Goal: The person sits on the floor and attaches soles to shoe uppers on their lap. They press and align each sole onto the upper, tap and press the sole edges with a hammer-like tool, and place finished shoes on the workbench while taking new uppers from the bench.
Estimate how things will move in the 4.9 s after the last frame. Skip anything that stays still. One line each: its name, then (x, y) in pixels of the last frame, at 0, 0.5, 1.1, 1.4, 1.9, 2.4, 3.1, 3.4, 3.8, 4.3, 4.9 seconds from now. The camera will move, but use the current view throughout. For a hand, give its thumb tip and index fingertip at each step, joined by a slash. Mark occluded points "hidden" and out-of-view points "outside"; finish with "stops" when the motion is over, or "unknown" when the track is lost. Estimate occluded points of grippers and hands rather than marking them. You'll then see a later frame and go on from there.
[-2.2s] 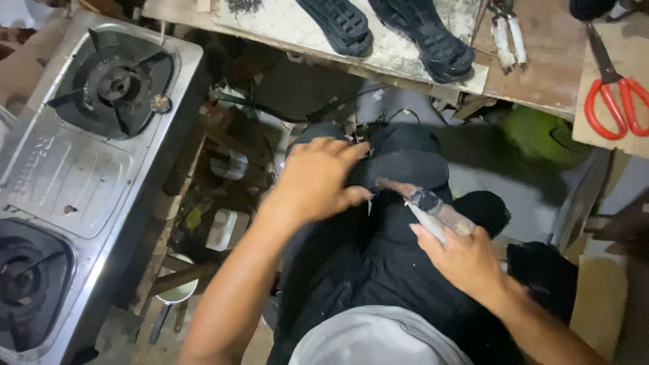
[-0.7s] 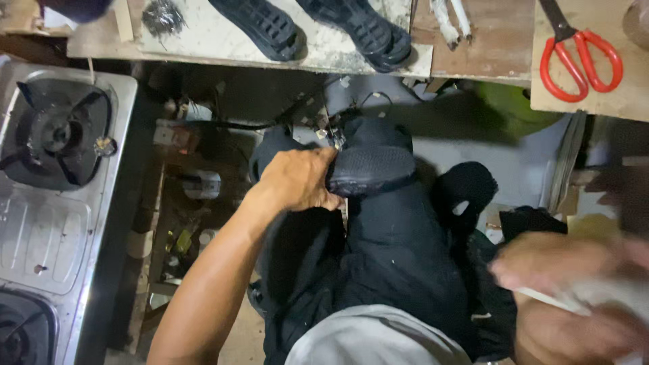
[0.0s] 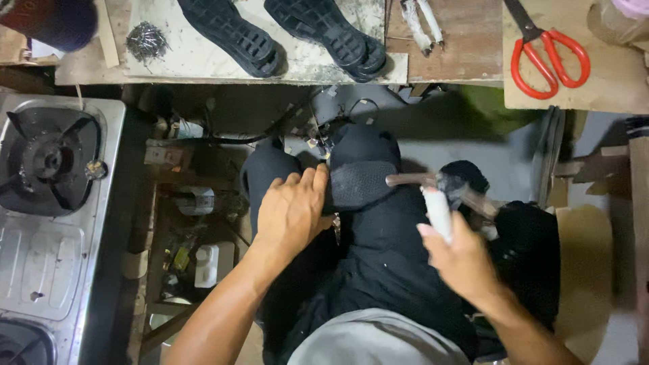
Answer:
hammer with white wrapped handle: (439, 208) (474, 205) (387, 207) (445, 176) (398, 206) (374, 261) (359, 199) (438, 278) (412, 134) (456, 45) (437, 62)
black buckled shoe on a last: (343, 189) (348, 199) (330, 193) (330, 182) (322, 170) (323, 165) (332, 167) (330, 169) (334, 170) (334, 168) (323, 172)
left hand: (329, 219)/(320, 165) (320, 213)/(320, 177) (308, 230)/(275, 179) (308, 219)/(279, 181) (306, 204)/(281, 169) (298, 196)/(280, 165) (302, 201)/(283, 169) (300, 202)/(281, 170) (301, 202)/(286, 173) (299, 191)/(286, 172) (302, 194)/(287, 171)
right hand: (435, 236)/(445, 232) (446, 233)/(443, 209) (389, 230)/(396, 210) (425, 220)/(423, 213) (387, 238)/(373, 210) (394, 256)/(373, 252) (380, 222)/(386, 194) (401, 240)/(394, 226) (416, 160)/(436, 129) (466, 78)/(478, 47) (331, 184)/(319, 176)

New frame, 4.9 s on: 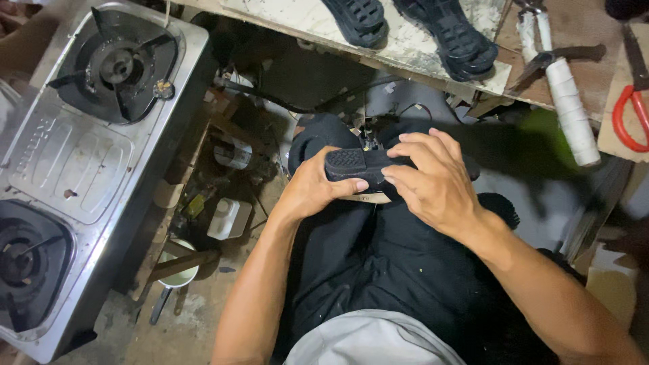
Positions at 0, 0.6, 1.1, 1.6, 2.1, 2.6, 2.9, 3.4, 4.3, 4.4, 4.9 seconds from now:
hammer with white wrapped handle: (565, 96) (566, 93) (617, 303) (591, 323) (586, 94) stops
black buckled shoe on a last: (390, 170) (402, 174) (391, 176) (394, 176) (383, 176) (381, 188) (397, 219) (378, 226) (376, 219) (386, 210) (627, 15)
left hand: (362, 186)/(348, 159) (363, 196)/(347, 160) (355, 201)/(335, 162) (359, 202)/(339, 161) (347, 183)/(338, 156) (330, 189)/(339, 178) (363, 208)/(382, 183) (364, 203)/(367, 178) (362, 203)/(359, 178) (366, 202)/(360, 177) (368, 168)/(382, 156)
right hand: (396, 185)/(390, 173) (559, 126)/(586, 100) (561, 287)/(563, 249) (497, 301)/(493, 260) (566, 135)/(604, 108) (475, 204)/(504, 161) (393, 266)/(417, 213) (388, 263)/(401, 216) (376, 292)/(389, 246) (381, 285)/(386, 241) (594, 65)/outside

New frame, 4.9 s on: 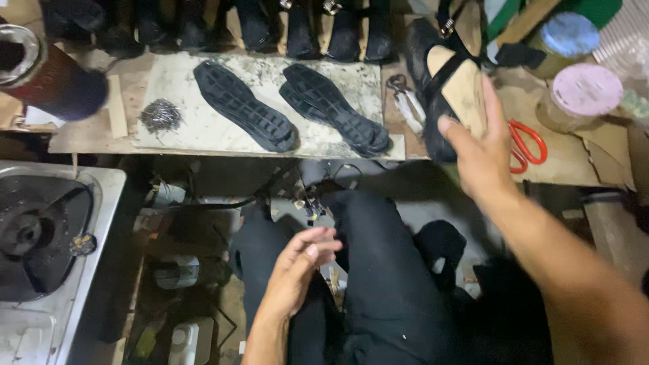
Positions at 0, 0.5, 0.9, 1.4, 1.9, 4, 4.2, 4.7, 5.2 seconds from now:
black buckled shoe on a last: (448, 89) (422, 19) (420, 21) (423, 22) (427, 29) hidden hidden hidden hidden
black buckled shoe upper on a last: hidden hidden hidden hidden hidden (244, 252) (268, 281) (298, 279) (310, 302)
left hand: (313, 244)/(322, 227) (327, 248)/(335, 251) (329, 242)/(344, 228) (330, 241)/(345, 227) (329, 241)/(343, 228) (233, 255)/(239, 222) (213, 290)/(243, 241) (258, 277)/(268, 241) (288, 297)/(288, 259)
right hand: (444, 125)/(479, 79) (404, 19)/outside (401, 34)/outside (401, 43)/outside (422, 44)/(435, 1) (316, 200)/(303, 193) (362, 273)/(336, 264) (375, 288)/(356, 267) (377, 251)/(359, 246)

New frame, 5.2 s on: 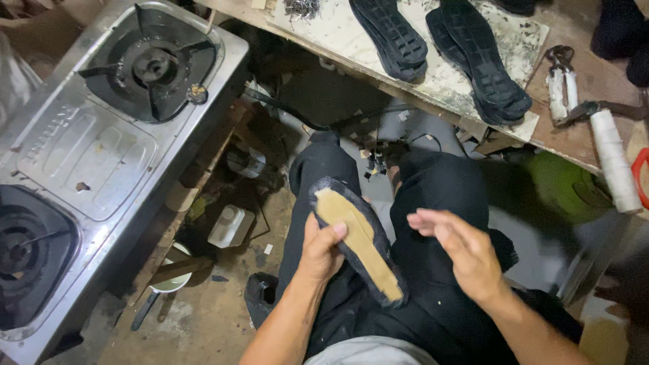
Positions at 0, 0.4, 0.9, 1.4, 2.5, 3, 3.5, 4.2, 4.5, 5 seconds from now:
black buckled shoe upper on a last: (357, 241) (380, 275) (391, 283) (383, 278) (376, 264) (402, 276) (404, 286) (404, 294) (403, 302) (377, 309)
black rubber sole: (388, 32) (388, 32) (388, 32) (388, 32) (476, 219) (471, 249) (411, 304) (414, 303) (413, 313) (376, 328)
left hand: (341, 227)/(351, 196) (374, 269)/(367, 205) (375, 245)/(398, 220) (366, 229)/(388, 213) (357, 205)/(373, 197) (344, 221)/(380, 205) (382, 275)/(393, 225) (398, 272)/(397, 236) (389, 278)/(391, 245) (348, 300)/(354, 284)
right hand: (439, 229)/(419, 216) (398, 221)/(373, 220) (406, 239)/(397, 235) (401, 219)/(390, 219) (525, 232)/(513, 224) (472, 250)/(471, 236) (424, 307)/(419, 296) (424, 307)/(418, 293) (420, 317)/(416, 307) (379, 341)/(382, 326)

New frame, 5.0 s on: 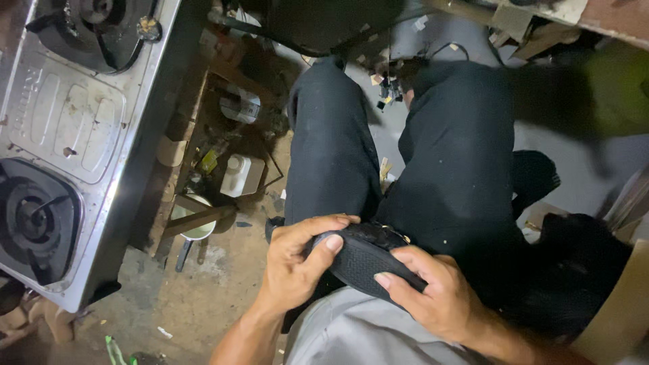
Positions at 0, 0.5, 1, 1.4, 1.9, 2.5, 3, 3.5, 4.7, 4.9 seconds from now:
black buckled shoe upper on a last: (377, 248) (364, 257) (379, 265) (384, 265) (392, 229) (405, 189) (402, 184) (400, 198) (361, 252) (361, 258)
black rubber sole: (373, 269) (359, 277) (377, 282) (383, 279) (396, 240) (405, 198) (399, 192) (400, 206) (361, 271) (363, 276)
left hand: (340, 241)/(347, 224) (328, 258)/(322, 248) (348, 269)/(351, 243) (365, 272)/(357, 250) (352, 242)/(347, 220) (396, 178)/(390, 159) (395, 172)/(384, 156) (404, 202)/(408, 148) (337, 273)/(336, 242) (340, 283)/(339, 253)
right hand: (382, 279)/(387, 264) (376, 288)/(375, 276) (405, 296)/(408, 285) (400, 286)/(409, 281) (434, 250)/(456, 204) (425, 184)/(433, 165) (421, 190)/(433, 175) (422, 217)/(433, 197) (378, 276)/(386, 254) (383, 288)/(393, 268)

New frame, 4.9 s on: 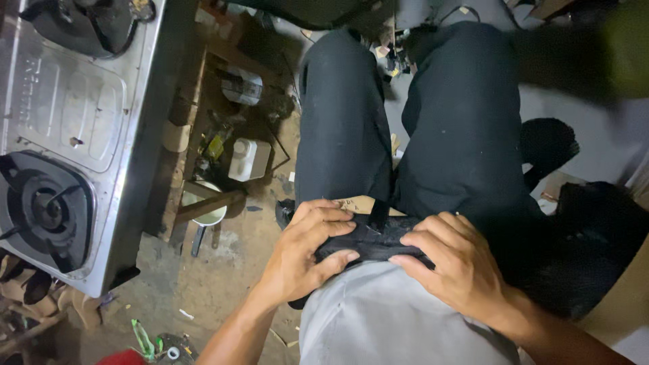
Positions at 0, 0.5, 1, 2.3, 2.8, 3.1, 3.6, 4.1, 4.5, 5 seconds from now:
hammer with white wrapped handle: outside outside outside outside outside outside outside outside (507, 245) (514, 216)
black buckled shoe upper on a last: (373, 233) (374, 231) (397, 243) (412, 241) (410, 186) (411, 188) (386, 224) (413, 217) (417, 218) (415, 211)
black rubber sole: (375, 251) (375, 254) (395, 261) (419, 248) (385, 205) (387, 213) (391, 226) (439, 220) (442, 216) (442, 213)
left hand: (352, 259)/(350, 229) (355, 265)/(353, 239) (370, 277)/(373, 223) (403, 273)/(414, 203) (394, 158)/(356, 67) (387, 163)/(357, 88) (373, 153)/(381, 122) (414, 124)/(421, 122) (419, 127)/(423, 133) (432, 137)/(425, 139)
right hand: (397, 263)/(406, 243) (393, 251)/(413, 247) (415, 266)/(429, 255) (476, 256)/(447, 204) (416, 241)/(437, 208) (422, 243)/(441, 216) (641, 5)/outside outside (464, 223)/(463, 202) (474, 210)/(464, 193)

